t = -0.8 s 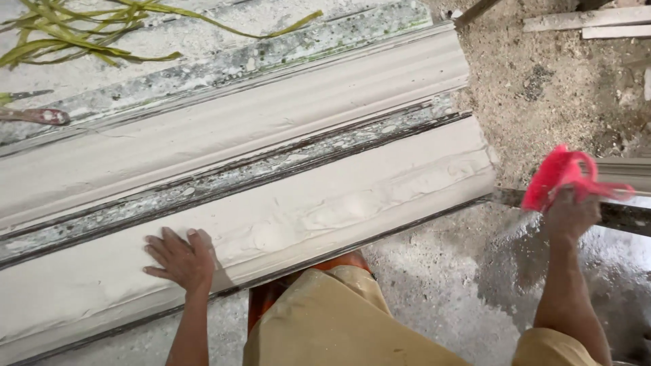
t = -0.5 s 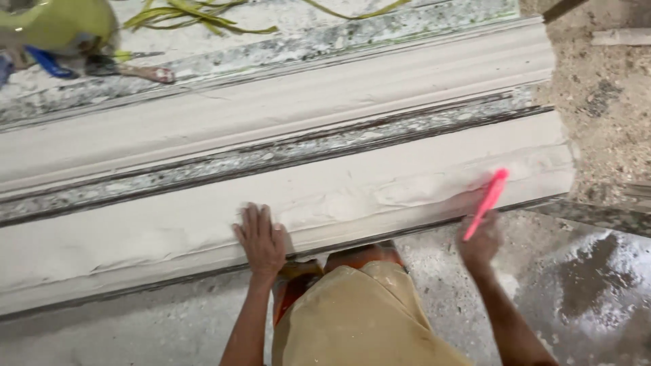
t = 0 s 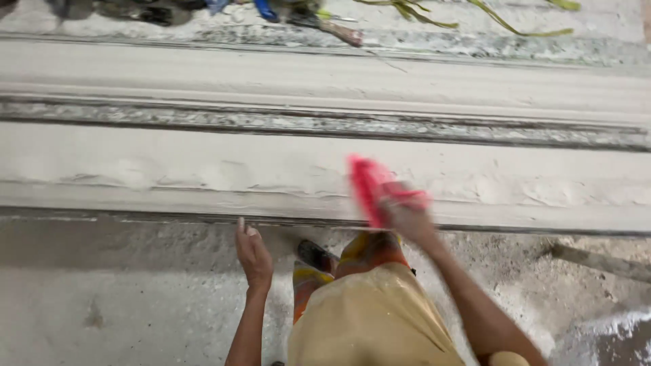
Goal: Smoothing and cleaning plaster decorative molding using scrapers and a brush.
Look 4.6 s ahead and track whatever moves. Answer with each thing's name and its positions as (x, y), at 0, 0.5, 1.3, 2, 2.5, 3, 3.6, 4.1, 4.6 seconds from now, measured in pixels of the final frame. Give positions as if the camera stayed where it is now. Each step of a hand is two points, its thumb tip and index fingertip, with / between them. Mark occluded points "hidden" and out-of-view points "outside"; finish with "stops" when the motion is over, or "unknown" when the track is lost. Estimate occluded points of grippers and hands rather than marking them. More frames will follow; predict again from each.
pink plastic hand brush: (376, 190) (274, 166) (170, 194) (125, 124) (187, 132) outside outside outside outside
left hand: (254, 231)/(244, 217) (189, 217)/(179, 216) (90, 194)/(105, 195) outside outside outside outside outside outside
right hand: (390, 198)/(390, 195) (271, 185)/(286, 172) (167, 229)/(177, 202) (103, 153)/(121, 134) (169, 138)/(186, 142) outside outside outside outside

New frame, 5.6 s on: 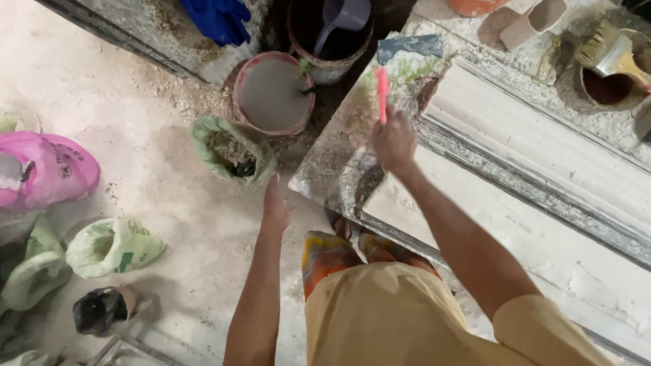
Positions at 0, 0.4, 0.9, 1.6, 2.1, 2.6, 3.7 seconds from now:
pink plastic hand brush: (382, 96) (290, 180) (316, 181) (346, 181) (348, 168) (339, 207) (573, 347)
left hand: (271, 178)/(275, 178) (278, 171)/(286, 174) (277, 179)/(288, 179) (286, 197)/(300, 195) (260, 186)/(275, 185) (260, 200)/(265, 205) (558, 280)/(569, 250)
right hand: (378, 125)/(382, 115) (306, 203)/(306, 185) (318, 203)/(326, 184) (333, 211)/(337, 193) (328, 209)/(333, 193) (339, 233)/(341, 218) (588, 359)/(572, 356)

